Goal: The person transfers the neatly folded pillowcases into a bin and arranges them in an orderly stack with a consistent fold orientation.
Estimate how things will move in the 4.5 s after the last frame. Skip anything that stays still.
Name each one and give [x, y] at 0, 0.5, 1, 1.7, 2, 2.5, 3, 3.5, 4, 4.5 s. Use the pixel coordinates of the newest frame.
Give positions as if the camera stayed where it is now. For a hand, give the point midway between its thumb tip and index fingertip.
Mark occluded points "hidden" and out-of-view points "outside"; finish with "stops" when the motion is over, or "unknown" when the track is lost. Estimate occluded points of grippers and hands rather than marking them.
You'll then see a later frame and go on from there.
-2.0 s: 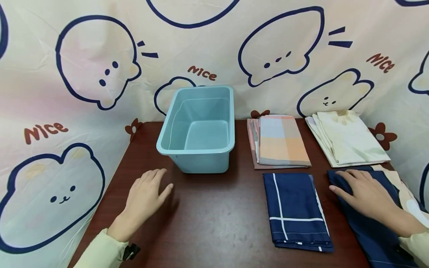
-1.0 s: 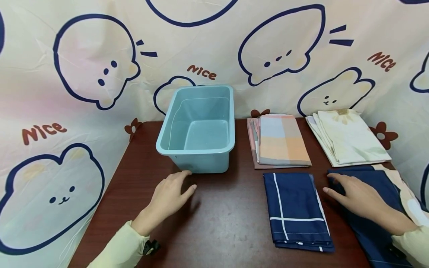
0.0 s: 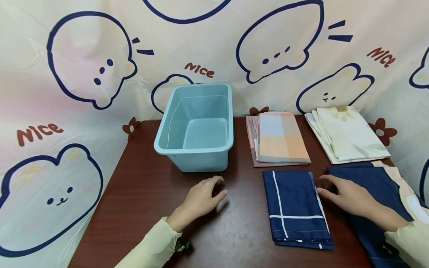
left hand: [221, 185] [236, 189] [254, 189] [266, 189] [264, 187] [266, 187] [271, 193] stops

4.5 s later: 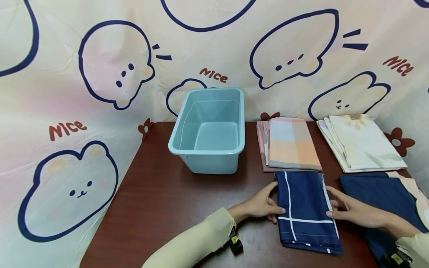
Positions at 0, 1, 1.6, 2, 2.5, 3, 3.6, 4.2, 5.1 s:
navy pillowcase with white stripes: [306, 211] [305, 208] [301, 198] [300, 194] [296, 186] [295, 179] [292, 172] [286, 165] [270, 151]
left hand: [278, 195] [276, 194] [274, 185] [272, 179] [268, 170] [266, 164] [263, 155] [255, 147] [240, 134]
right hand: [319, 197] [317, 193] [315, 183] [313, 178] [312, 171] [309, 166] [307, 159] [302, 151] [286, 137]

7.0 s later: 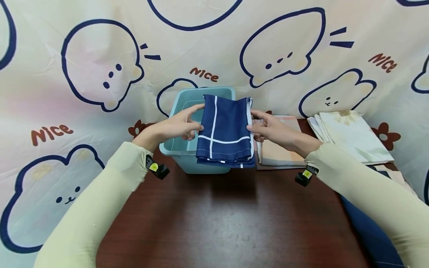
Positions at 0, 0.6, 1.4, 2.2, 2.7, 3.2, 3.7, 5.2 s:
navy pillowcase with white stripes: [226, 130] [216, 125] [207, 116] [202, 117] [202, 121] [200, 124] [200, 128] [210, 139]
left hand: [200, 114] [193, 110] [185, 102] [184, 105] [185, 110] [185, 114] [185, 117] [189, 119]
right hand: [241, 118] [232, 112] [223, 103] [215, 106] [212, 110] [209, 115] stops

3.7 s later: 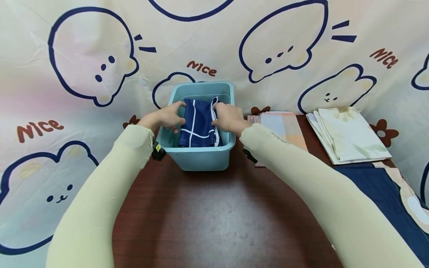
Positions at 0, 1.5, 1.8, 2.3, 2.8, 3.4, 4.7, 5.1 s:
navy pillowcase with white stripes: [198, 124] [207, 133] stops
left hand: [182, 113] [186, 115] [187, 113] [194, 113] [197, 117] [199, 118] [220, 133] [228, 139]
right hand: [207, 115] [205, 113] [206, 112] [210, 112] [218, 111] [228, 119] [250, 143] [256, 146]

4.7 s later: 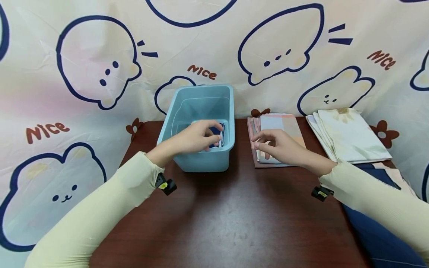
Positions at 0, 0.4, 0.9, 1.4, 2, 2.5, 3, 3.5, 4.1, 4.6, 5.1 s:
pastel pink and orange plaid pillowcase: [279, 127] [279, 127] [279, 127] [279, 127] [279, 127] [279, 127] [279, 127] [279, 127] [281, 134] [281, 141] [282, 142]
left hand: [219, 135] [227, 140] [240, 148] [253, 157] [266, 161] [266, 156] [264, 157] [259, 152] [255, 144] [254, 147] [259, 147]
right hand: [249, 144] [255, 147] [262, 146] [270, 145] [278, 142] [285, 140] [288, 142] [293, 139] [298, 139] [295, 147] [293, 148]

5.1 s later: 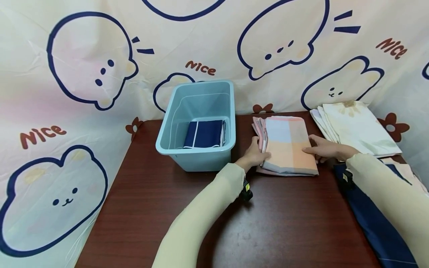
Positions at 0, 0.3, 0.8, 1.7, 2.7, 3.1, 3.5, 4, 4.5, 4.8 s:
pastel pink and orange plaid pillowcase: [286, 145] [285, 145] [285, 145] [291, 145] [295, 141] [295, 140] [294, 139] [292, 137] stops
left hand: [261, 144] [261, 144] [260, 144] [269, 143] [270, 137] [270, 137] [270, 137] [268, 135] [267, 133] [265, 132]
right hand: [297, 145] [298, 145] [299, 144] [304, 138] [311, 130] [312, 128] [310, 127] [309, 124] stops

